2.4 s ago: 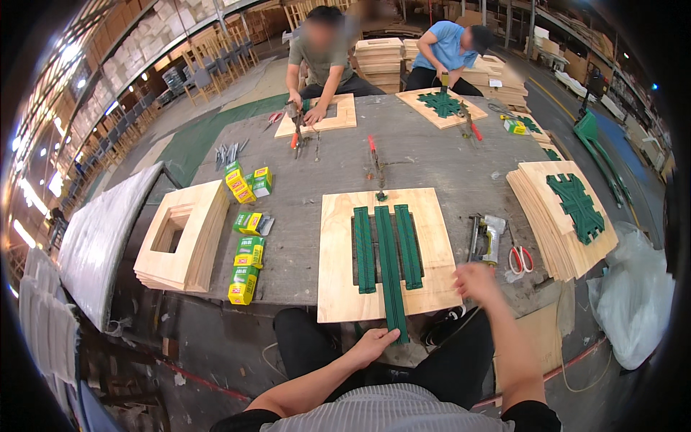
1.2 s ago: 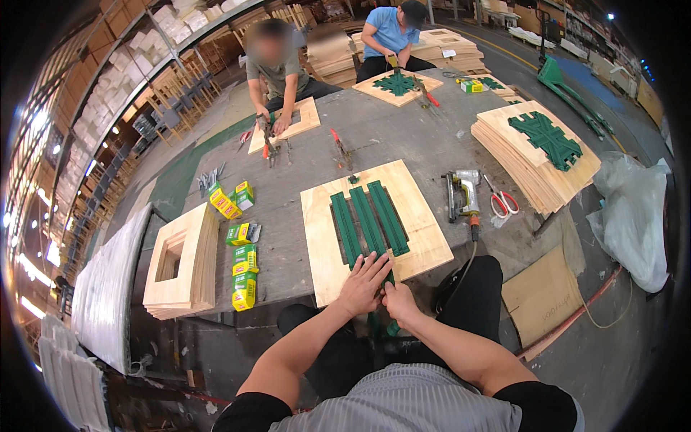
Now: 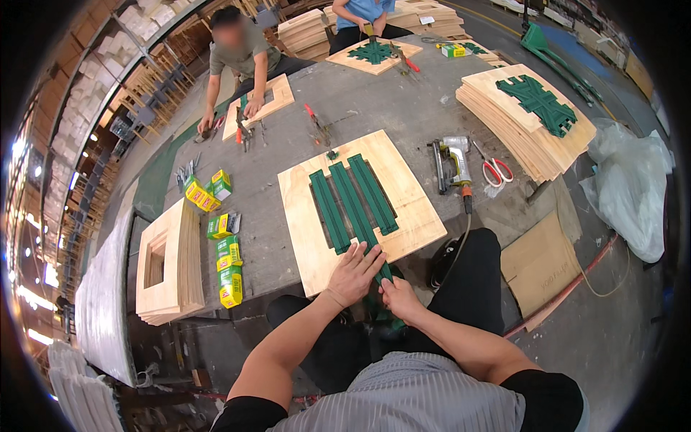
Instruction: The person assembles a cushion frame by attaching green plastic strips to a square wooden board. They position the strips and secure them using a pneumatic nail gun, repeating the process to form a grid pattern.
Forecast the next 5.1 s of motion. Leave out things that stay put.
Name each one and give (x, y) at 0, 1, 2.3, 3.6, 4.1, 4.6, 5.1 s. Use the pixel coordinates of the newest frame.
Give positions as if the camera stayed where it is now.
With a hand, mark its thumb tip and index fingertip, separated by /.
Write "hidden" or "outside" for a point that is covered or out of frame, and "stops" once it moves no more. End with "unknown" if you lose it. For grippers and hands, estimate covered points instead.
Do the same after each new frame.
long green webbing strap: (379, 266) (380, 259) (396, 250) (400, 245) (387, 230) (386, 261) (359, 244)
pneumatic staple gun: (452, 163) (452, 163) (464, 155) (387, 249) (378, 256) (413, 245) (392, 243)
left hand: (371, 275)/(384, 253) (392, 277)/(391, 270) (391, 266)/(382, 248) (395, 269)/(389, 262) (393, 264)/(391, 260) (390, 271)/(400, 278) (350, 203)/(357, 206)
right hand: (383, 279)/(381, 292) (382, 289)/(375, 276) (456, 148)/(464, 148) (378, 253)/(383, 244) (371, 259)/(377, 257) (404, 243)/(407, 241) (381, 241)/(386, 239)

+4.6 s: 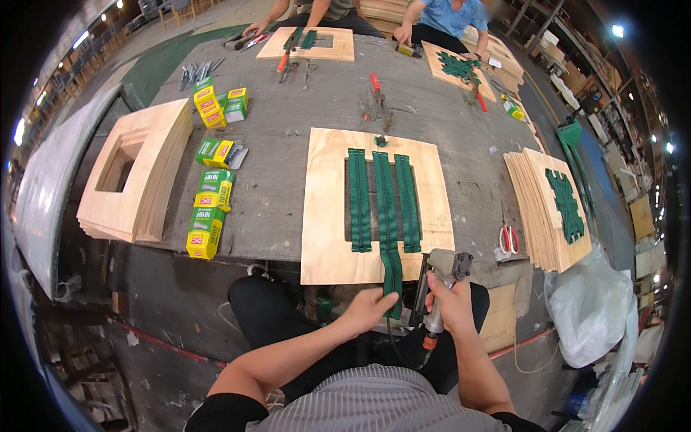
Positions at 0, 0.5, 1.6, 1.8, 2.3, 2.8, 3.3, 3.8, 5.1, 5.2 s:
long green webbing strap: (392, 279) (372, 250) (371, 258) (370, 257) (385, 250) (383, 248) (392, 248) (375, 257) (334, 244) (333, 229)
pneumatic staple gun: (441, 283) (419, 272) (403, 273) (402, 271) (489, 230) (479, 216) stops
red-handled scissors: (507, 235) (507, 235) (507, 235) (507, 235) (507, 235) (507, 235) (512, 235) (424, 257) (503, 223) (508, 222)
left hand: (394, 291)/(397, 299) (383, 206)/(387, 211) (386, 209)/(394, 215) (386, 209)/(392, 216) (392, 259)/(377, 260) (385, 258)/(372, 262) (396, 254)/(381, 256) (388, 209)/(388, 222) (336, 210)/(336, 198) (337, 192)/(336, 181)
right hand: (429, 275)/(430, 273) (408, 264)/(410, 261) (388, 271)/(397, 259) (391, 268)/(396, 261) (493, 210)/(489, 214) (480, 214)/(483, 217) (511, 237)/(520, 224) (431, 272)/(434, 252) (508, 213)/(516, 205) (492, 192)/(499, 182)

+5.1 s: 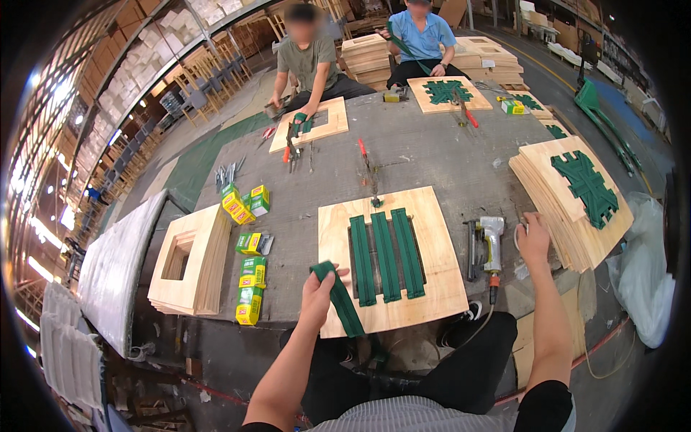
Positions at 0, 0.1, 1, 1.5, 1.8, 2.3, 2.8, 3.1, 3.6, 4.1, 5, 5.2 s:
square wooden frame board: (389, 258) (389, 258) (389, 258) (389, 258) (389, 258) (356, 271) (369, 275) (389, 251) stops
long green webbing strap: (342, 302) (345, 290) (371, 295) (355, 303) (391, 340) (385, 366) (336, 351) (311, 341) (321, 330) (342, 327) (346, 332) (347, 330)
red-handled toggle clamp: (368, 168) (368, 168) (366, 153) (357, 151) (357, 151) (357, 151) (357, 151) (357, 151) (357, 151) (357, 151) (379, 159) (364, 168)
left hand: (337, 275)/(339, 265) (340, 260)/(341, 250) (368, 274)/(368, 252) (357, 267)/(359, 260) (397, 350)/(406, 344) (370, 332)/(382, 330) (325, 350)/(335, 335) (318, 334)/(317, 319) (339, 332)/(320, 325) (357, 332)/(331, 306) stops
right hand: (518, 225)/(524, 213) (491, 211)/(496, 198) (354, 112)/(355, 121) (463, 264)/(463, 260) (461, 302)/(465, 301) (410, 327)/(409, 320) (451, 284)/(437, 279) (430, 296)/(424, 289) (433, 299)/(430, 309) (387, 153)/(387, 142) (378, 125)/(383, 119) (427, 187)/(428, 176)

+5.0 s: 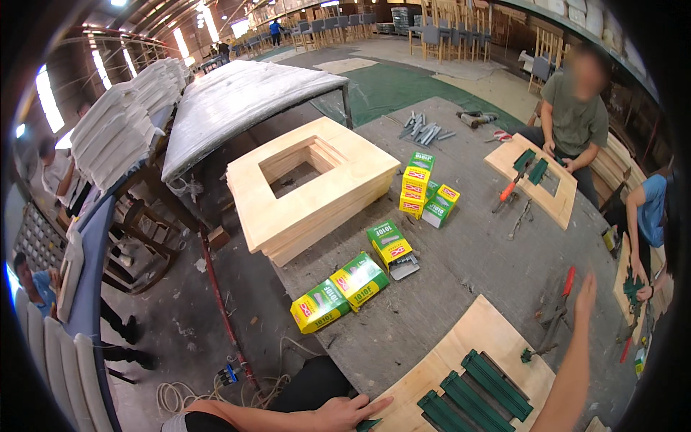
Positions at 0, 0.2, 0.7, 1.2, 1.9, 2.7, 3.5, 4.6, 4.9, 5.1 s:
long green webbing strap: (367, 426) (370, 424) (371, 410) (366, 431) outside outside (427, 413) (439, 406) (456, 387) (422, 413)
left hand: (369, 431)/(389, 397) (374, 431)/(385, 393) (382, 426)/(380, 381) outside outside (435, 419)/(437, 414) (442, 406)/(443, 398) (469, 373)/(478, 365) (477, 365)/(479, 355) (478, 367)/(478, 358)
right hand: (585, 274)/(588, 269) (552, 381)/(561, 369) outside outside outside outside (440, 420)/(433, 410) outside/(418, 416) (434, 417)/(442, 400) (471, 382)/(468, 368)

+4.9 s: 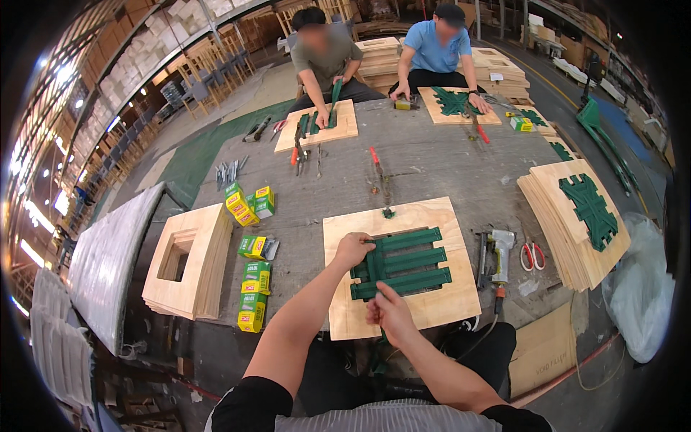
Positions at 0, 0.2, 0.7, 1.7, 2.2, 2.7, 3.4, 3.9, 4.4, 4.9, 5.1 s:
long green webbing strap: (376, 270) (381, 305) (390, 307) (382, 285) (385, 271) (393, 264) (394, 286) (384, 280) (383, 281) (382, 284) (388, 297)
left hand: (375, 248)/(372, 242) (378, 248)/(375, 245) (376, 236)/(375, 237) (363, 231)/(364, 233) (405, 293)/(405, 291) (405, 301)/(407, 301) (370, 229)/(372, 232) (367, 231)/(370, 236) (365, 234)/(368, 233) (366, 236)/(367, 235) (373, 251)/(374, 245)
right hand: (376, 295)/(377, 285) (375, 257)/(370, 254) (394, 232)/(376, 239) (380, 279)/(377, 272) (376, 225)/(378, 226) (385, 221)/(387, 222) (383, 226)/(385, 228) (377, 235)/(378, 230) (377, 234)/(378, 230) (372, 233)/(372, 230) (374, 229)/(377, 227)

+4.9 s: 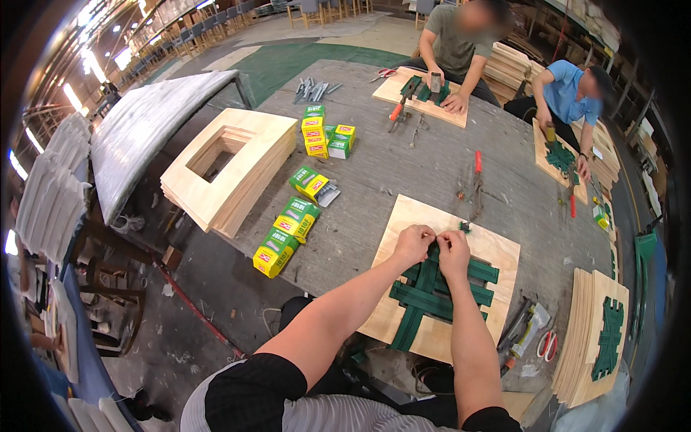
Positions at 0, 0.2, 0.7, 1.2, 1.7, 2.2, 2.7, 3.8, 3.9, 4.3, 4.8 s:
long green webbing strap: (421, 292) (417, 305) (426, 284) (418, 300) (425, 302) (417, 305) (419, 301) (423, 315) stops
pneumatic staple gun: (524, 327) (524, 327) (524, 327) (524, 327) (524, 327) (526, 326) (536, 333) (447, 253) (444, 252) (440, 251) (439, 248)
left hand: (434, 237)/(434, 236) (435, 258)/(438, 252) (430, 342)/(438, 334) (437, 258)/(439, 242) (445, 256)/(444, 234) (438, 254)/(438, 233) (439, 253)/(439, 234) (440, 253)/(442, 235) (438, 252)/(440, 235) (436, 250)/(436, 235) (433, 248)/(430, 239)
right hand: (441, 237)/(442, 235) (443, 233)/(446, 233) (439, 231)/(443, 230) (439, 229)/(444, 229) (450, 230)/(452, 228) (530, 326)/(533, 332) (540, 321)/(547, 320) (446, 232)/(449, 236) (445, 232)/(448, 237) (441, 229)/(445, 234) (439, 230)/(442, 235)

